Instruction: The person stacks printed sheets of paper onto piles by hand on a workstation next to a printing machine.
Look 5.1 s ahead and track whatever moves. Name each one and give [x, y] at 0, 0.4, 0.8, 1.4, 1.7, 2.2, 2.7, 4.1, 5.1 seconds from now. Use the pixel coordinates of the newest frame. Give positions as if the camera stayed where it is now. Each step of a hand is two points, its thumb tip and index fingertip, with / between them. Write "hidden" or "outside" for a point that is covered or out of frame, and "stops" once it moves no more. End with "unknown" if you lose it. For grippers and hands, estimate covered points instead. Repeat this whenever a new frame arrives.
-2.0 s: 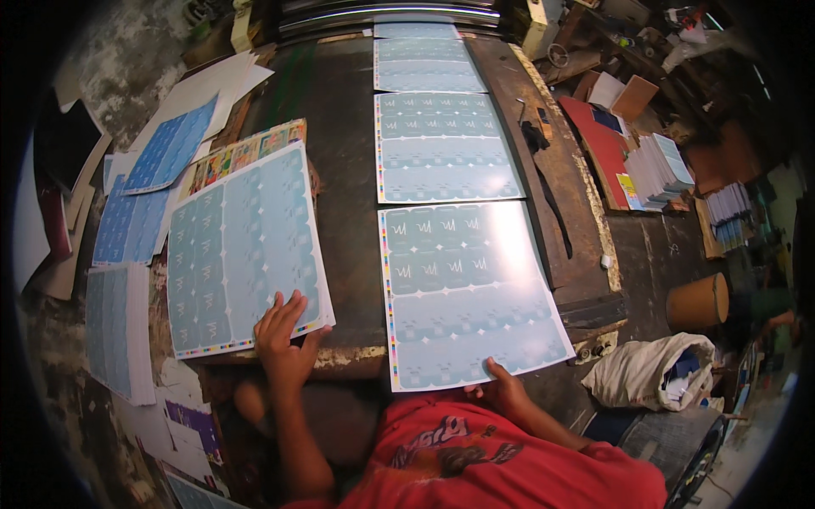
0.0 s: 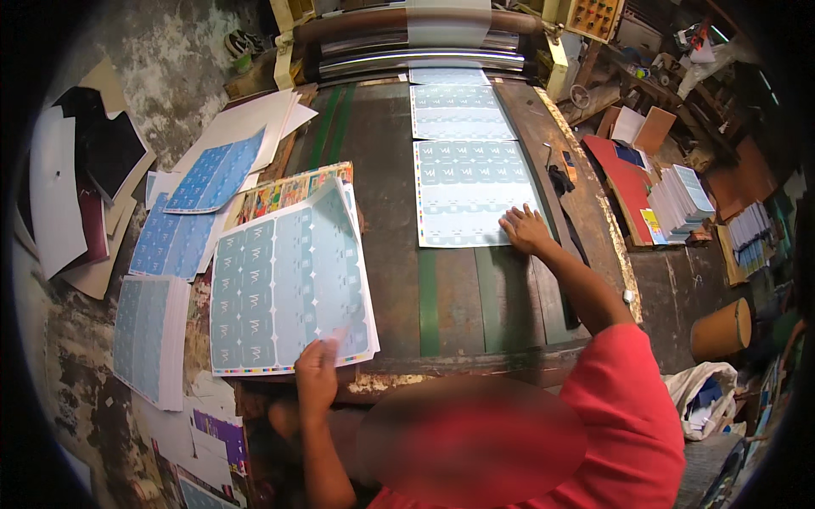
light blue printed sheet: [474, 193] [491, 125] [491, 125] [491, 125] [491, 125] [491, 125] [491, 125] [491, 125] hidden
light blue printed sheet: [288, 282] [355, 261] [490, 275] [485, 239] [456, 71] stops
light blue printed sheet: hidden [249, 302] [249, 302] [305, 282] [294, 285] [493, 294] [498, 295] [486, 180] [486, 180]
light blue printed sheet: hidden hidden hidden hidden hidden [292, 285] [290, 286] [464, 286] [471, 254]
left hand: [344, 348]/[342, 341] [378, 361]/[380, 358] [382, 362]/[351, 322] [335, 344]/[335, 329] [303, 346]/[319, 342] [392, 369]/[365, 332] [344, 342]/[345, 328] [405, 373]/[367, 317] [342, 346]/[342, 331]
right hand: [494, 228]/[498, 213] [464, 300]/[446, 306] [488, 333]/[472, 344] [498, 300]/[485, 303] [493, 310]/[479, 304] [494, 351]/[481, 359] [507, 353]/[487, 365] [488, 348]/[477, 354] [492, 309]/[478, 306]

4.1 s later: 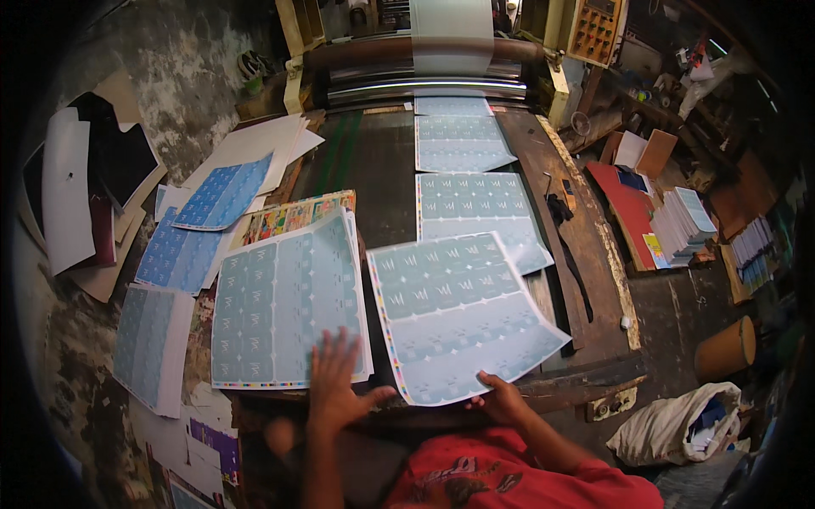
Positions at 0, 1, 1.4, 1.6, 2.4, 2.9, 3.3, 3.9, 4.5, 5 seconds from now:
light blue printed sheet: [478, 213] [478, 213] [467, 159] [462, 155] [451, 132] [451, 132] hidden hidden hidden hidden
light blue printed sheet: [461, 316] [469, 284] stops
light blue printed sheet: [285, 305] [294, 293] [308, 274] [307, 267] [380, 280] [458, 335] [462, 301] [466, 257] [524, 146] [524, 146]
light blue printed sheet: hidden hidden hidden hidden [260, 329] [260, 329] [287, 320] [266, 347] [351, 301] [532, 343]
left hand: [395, 397]/[360, 343] [335, 368]/[336, 355] [326, 385]/[310, 363] [328, 393]/[315, 371] [389, 394]/[389, 393] [383, 378]/[361, 353] [391, 315]/[384, 305] [379, 361]/[368, 349] [344, 383]/[342, 362] [348, 370]/[332, 331]
right hand: [480, 376]/[470, 382] [484, 338]/[471, 335] [414, 175]/[424, 161] [463, 164]/[480, 159] [459, 330]/[442, 336] [495, 374]/[480, 378] [408, 352]/[400, 353] [443, 290]/[445, 277] [461, 317]/[444, 315] [465, 376]/[448, 385]

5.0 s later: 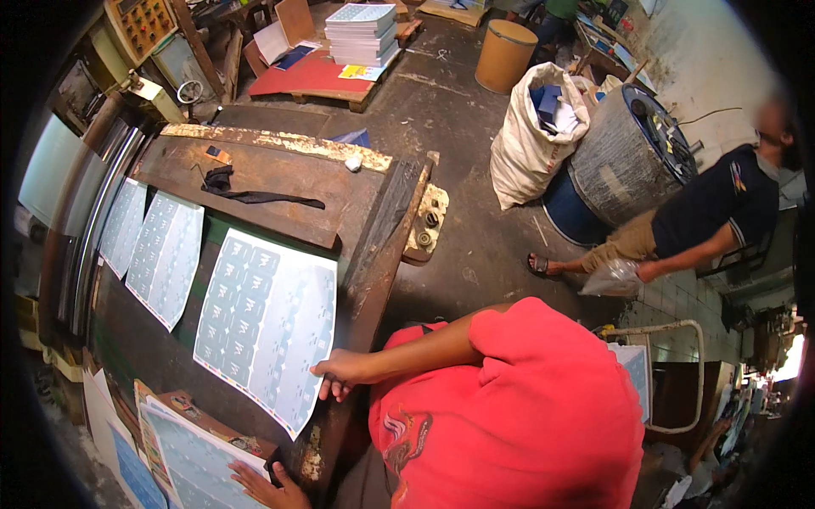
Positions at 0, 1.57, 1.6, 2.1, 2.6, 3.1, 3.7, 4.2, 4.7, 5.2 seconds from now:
light blue printed sheet: [265, 324] [104, 311] stops
light blue printed sheet: [204, 464] [250, 343] [256, 341] [242, 306] [99, 259] stops
light blue printed sheet: hidden [202, 480] [202, 480] [208, 479] [202, 461] [280, 336] [281, 323] [136, 258] stops
light blue printed sheet: hidden hidden hidden hidden hidden [205, 475] [205, 477] [208, 466] [252, 368] [297, 342]
left hand: [273, 464]/[236, 462] [290, 454]/[233, 455] [288, 455]/[234, 458] [250, 482]/[246, 469] [264, 491]/[272, 476] [279, 462]/[238, 470] [254, 478]/[245, 470] outside/[252, 499] [333, 460]/[317, 450] [426, 464]/[420, 467]
right hand: [309, 369]/[314, 385] [318, 367]/[329, 378] [324, 367]/[334, 378] [291, 329]/[295, 349] [281, 354]/[280, 351] [336, 361]/[343, 370] [341, 346]/[345, 359] [307, 338]/[305, 330] [302, 361]/[302, 365] [371, 353]/[377, 366]

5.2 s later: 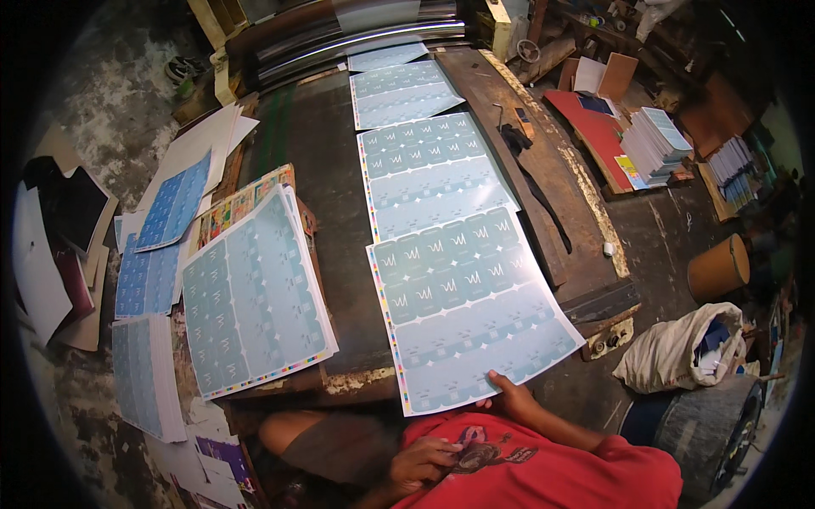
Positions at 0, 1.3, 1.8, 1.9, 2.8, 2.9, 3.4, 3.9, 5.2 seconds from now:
light blue printed sheet: [471, 312] [364, 64] stops
light blue printed sheet: [252, 299] [265, 286] [385, 274] [408, 279] [455, 255] [405, 74] stops
light blue printed sheet: hidden hidden [238, 303] [238, 303] [254, 294] [287, 281] [445, 302] [431, 295] [452, 234]
light blue printed sheet: hidden hidden hidden hidden [170, 335] [170, 335] [170, 335] [222, 306] [242, 302]
left hand: [448, 482]/[439, 479] [283, 344]/[283, 332] [386, 400]/[387, 389] [395, 403]/[389, 381] [318, 357]/[327, 352] [349, 371]/[357, 370] [348, 356]/[313, 332] [302, 338]/[287, 331] [307, 364]/[308, 359]
right hand: [490, 373]/[478, 383] [528, 488]/[450, 477] [442, 346]/[432, 336] [449, 340]/[440, 337] [502, 327]/[481, 330] [504, 326]/[484, 328] [496, 352]/[486, 350] [495, 346]/[481, 354] [485, 282]/[464, 297]

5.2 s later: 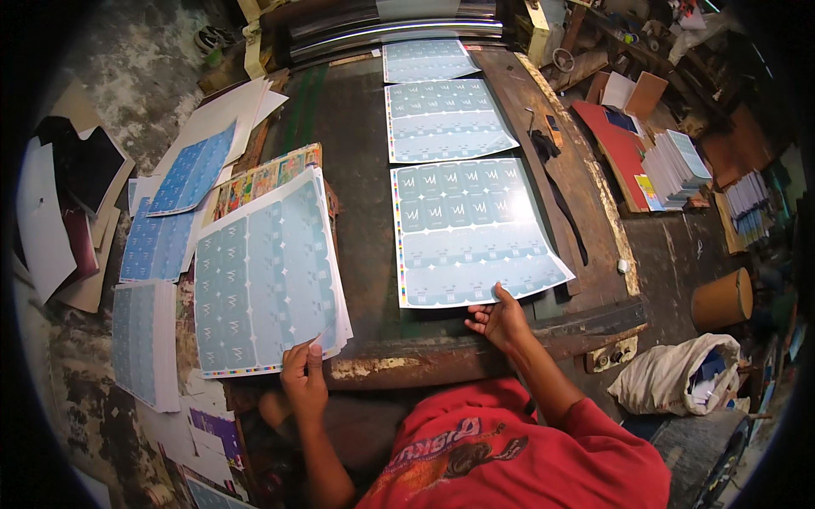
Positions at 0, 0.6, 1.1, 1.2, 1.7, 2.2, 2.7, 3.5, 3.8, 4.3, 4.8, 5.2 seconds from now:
light blue printed sheet: [474, 232] [421, 53] stops
light blue printed sheet: [265, 280] [330, 256] [474, 288] [476, 297] [469, 258] [441, 56] stops
light blue printed sheet: hidden [222, 306] [222, 306] [260, 283] [275, 269] [335, 249] [479, 296] [478, 274] [479, 114] stops
light blue printed sheet: hidden hidden hidden hidden hidden [228, 295] [228, 295] [280, 281] [294, 277] [306, 250] [297, 224] [315, 184]
left hand: [316, 347]/[316, 343] [357, 361]/[363, 358] [351, 361]/[328, 333] [340, 356]/[324, 335] [281, 338]/[288, 326] [316, 355]/[326, 349] [344, 357]/[324, 327] [295, 326]/[290, 305] [291, 320]/[280, 295] [293, 329]/[287, 315] [322, 350]/[303, 337] [320, 323]/[314, 318]
right hand: [500, 283]/[477, 295] [484, 275]/[462, 283] [481, 358]/[470, 364] [483, 367]/[470, 373] [484, 324]/[465, 330] [475, 319]/[459, 309] [477, 353]/[465, 356] [494, 340]/[479, 345] [514, 343]/[500, 328] [520, 365]/[508, 360] [495, 371]/[502, 365] [493, 367]/[498, 359]

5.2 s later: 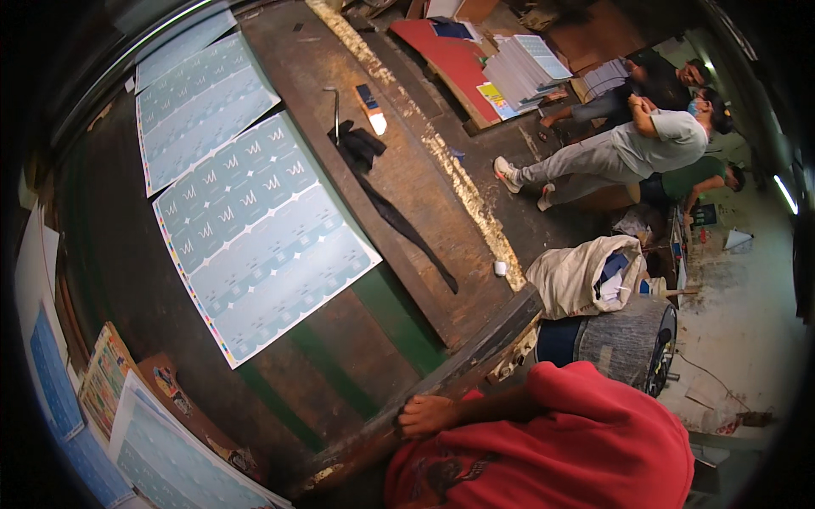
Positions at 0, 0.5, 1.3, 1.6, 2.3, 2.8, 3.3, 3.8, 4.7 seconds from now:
light blue printed sheet: [178, 458] [201, 463] [271, 504] outside [249, 279] [274, 357] stops
light blue printed sheet: hidden hidden hidden hidden outside outside [354, 402] [292, 322] [261, 296]
light blue printed sheet: hidden hidden hidden hidden hidden hidden outside outside [376, 405]
left hand: outside outside outside outside outside/[274, 501] outside [297, 508]/[279, 501] outside/[234, 501] [275, 504]/[260, 496]
right hand: [412, 437]/[412, 429] [415, 438]/[417, 430] [414, 443]/[414, 434] [363, 483]/[351, 473] [262, 278]/[251, 292] [290, 447]/[277, 437] [340, 391]/[330, 392] [313, 327]/[301, 323] [368, 429]/[358, 432]

